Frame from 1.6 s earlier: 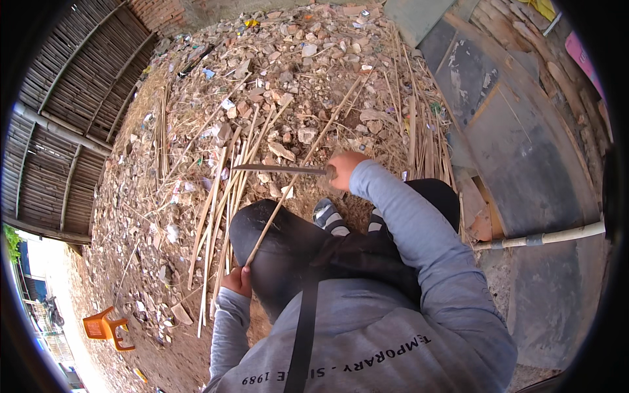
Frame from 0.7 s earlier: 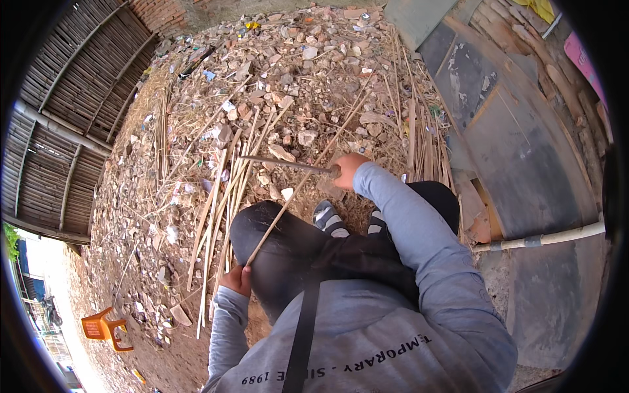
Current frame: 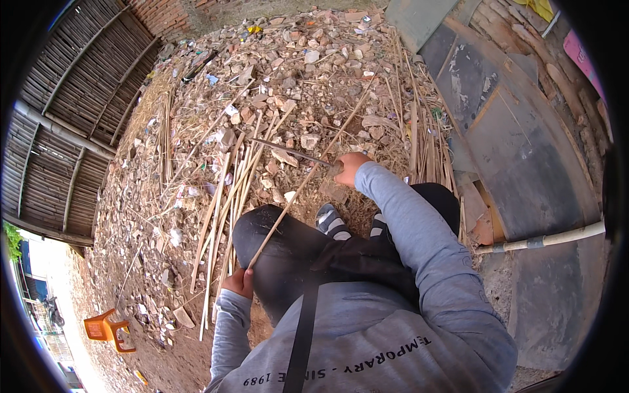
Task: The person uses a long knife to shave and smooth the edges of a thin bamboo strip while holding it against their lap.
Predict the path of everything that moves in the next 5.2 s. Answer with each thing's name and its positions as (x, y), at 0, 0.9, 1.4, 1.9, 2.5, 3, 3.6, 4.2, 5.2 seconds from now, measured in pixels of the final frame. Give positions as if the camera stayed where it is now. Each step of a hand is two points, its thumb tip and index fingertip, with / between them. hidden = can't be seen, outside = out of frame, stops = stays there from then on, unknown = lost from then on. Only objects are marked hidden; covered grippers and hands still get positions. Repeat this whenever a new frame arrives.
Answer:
long knife: (297, 153) (293, 164) (292, 164) (295, 157) (290, 170) (292, 168) (290, 174) (292, 167) (291, 165)
right hand: (339, 178)/(340, 164) (337, 185)/(337, 171) (337, 184)/(338, 171) (337, 180)/(338, 166) (340, 183)/(338, 173) stops

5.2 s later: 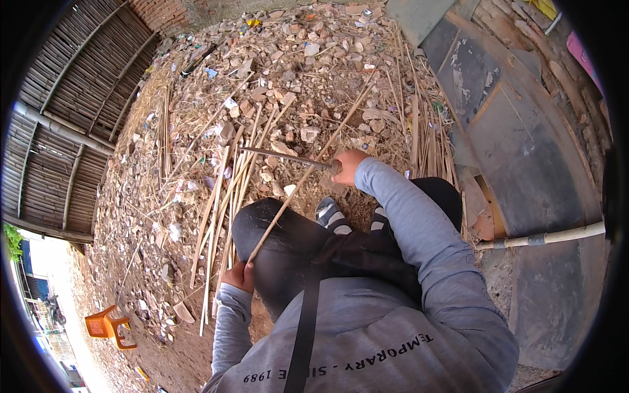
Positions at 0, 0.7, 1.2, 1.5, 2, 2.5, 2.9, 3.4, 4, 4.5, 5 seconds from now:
long knife: (292, 157) (292, 166) (307, 151) (312, 142) (295, 158) (294, 172) (289, 189) (298, 159) (289, 176) (288, 168) (283, 191)
thin bamboo strip: (310, 170) (310, 173) (311, 178) (313, 179) (308, 175) (304, 177) (298, 177) (301, 179) (304, 178) (307, 175) (309, 182)
left hand: (250, 263)/(246, 271) (251, 264)/(246, 273) (250, 263)/(244, 272) (250, 263)/(246, 271) (249, 263)/(245, 271) (240, 272)/(241, 284) (241, 276)/(243, 287) (242, 270)/(242, 280) (243, 276)/(244, 287) (247, 271)/(246, 279) (248, 271)/(243, 279)
right hand: (336, 180)/(337, 166) (336, 181)/(340, 167) (346, 172)/(346, 164) (345, 166)/(348, 162) (343, 171)/(345, 165) (343, 180)/(344, 172) (335, 187)/(338, 181) (337, 179)/(340, 172) (334, 185)/(337, 176) (335, 178)/(337, 170) (333, 189)/(333, 183)

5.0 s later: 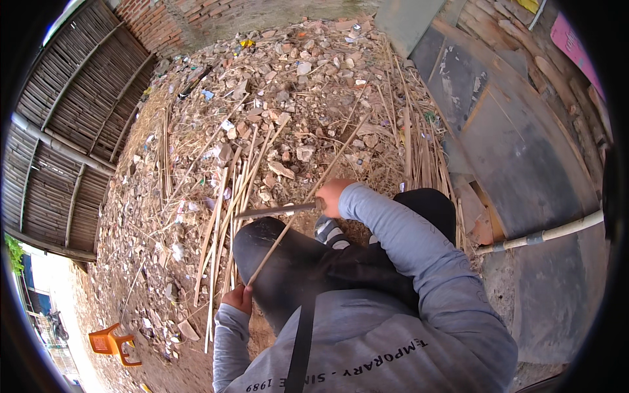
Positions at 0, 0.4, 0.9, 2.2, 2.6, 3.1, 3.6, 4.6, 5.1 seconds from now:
long knife: (281, 209) (288, 191) (291, 189) (287, 180) (285, 185) (285, 186) (290, 176) (299, 165) (297, 169)
right hand: (330, 206)/(329, 199) (331, 200)/(328, 193) (332, 194)/(327, 187) (331, 195)/(330, 186) (332, 197)/(331, 184) (328, 201)/(330, 187) (331, 195)/(334, 183) stops

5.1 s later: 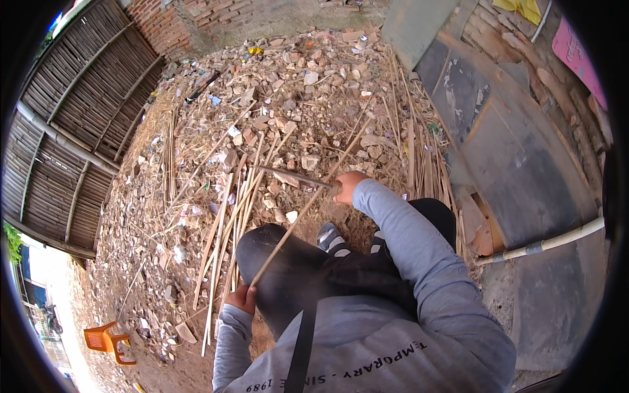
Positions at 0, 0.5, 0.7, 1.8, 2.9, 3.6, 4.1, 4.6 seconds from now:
long knife: (300, 178) (298, 187) (301, 178) (292, 187) (297, 186) (298, 188) (288, 197) (298, 189)

